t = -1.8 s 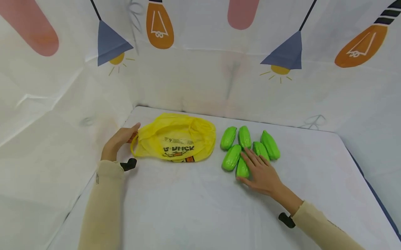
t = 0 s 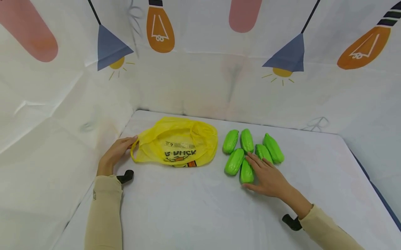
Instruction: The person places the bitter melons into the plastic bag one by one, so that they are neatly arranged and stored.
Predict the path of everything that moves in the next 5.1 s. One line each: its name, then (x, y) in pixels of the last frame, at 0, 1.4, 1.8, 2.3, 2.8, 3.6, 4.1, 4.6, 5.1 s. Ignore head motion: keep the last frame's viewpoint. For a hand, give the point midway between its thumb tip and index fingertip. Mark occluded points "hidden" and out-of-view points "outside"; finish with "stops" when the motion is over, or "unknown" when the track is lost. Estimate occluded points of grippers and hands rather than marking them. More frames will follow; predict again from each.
green bitter melon: (247, 172) (247, 155) (221, 147) (189, 148) (179, 151) (166, 154) stops
right hand: (247, 173) (247, 156) (220, 148) (185, 149) unknown

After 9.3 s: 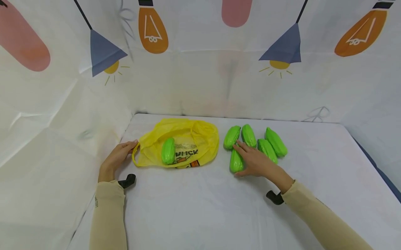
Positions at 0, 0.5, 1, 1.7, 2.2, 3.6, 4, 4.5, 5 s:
green bitter melon: (237, 160) (237, 160) (237, 161) (212, 146) (180, 152) stops
right hand: (237, 161) (237, 161) (236, 162) (210, 148) (176, 154) (173, 155) (173, 155) stops

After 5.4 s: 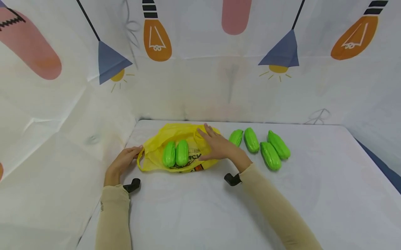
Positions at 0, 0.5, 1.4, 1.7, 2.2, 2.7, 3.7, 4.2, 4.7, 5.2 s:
green bitter melon: (251, 140) (251, 140) (253, 140) (251, 140) (250, 140) (252, 140) (201, 150) (195, 150) (191, 151) (191, 151)
right hand: (199, 145) (249, 141) (254, 143) (249, 142) (249, 144) (253, 141) (203, 155) (194, 155) (190, 156) (190, 157)

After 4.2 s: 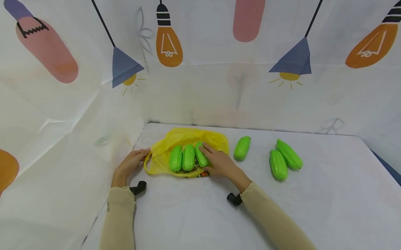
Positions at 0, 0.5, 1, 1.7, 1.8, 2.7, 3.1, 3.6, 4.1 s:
right hand: (201, 160) (197, 161) (197, 161) (195, 161) (195, 161) (195, 161) (218, 154) (270, 152) (280, 163)

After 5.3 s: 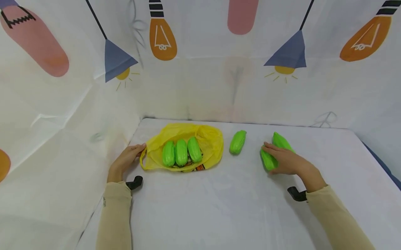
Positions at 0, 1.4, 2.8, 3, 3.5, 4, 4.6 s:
green bitter melon: (269, 159) (269, 160) (224, 143) (215, 146) (206, 154) stops
right hand: (268, 162) (269, 163) (224, 144) (215, 149) (206, 155) stops

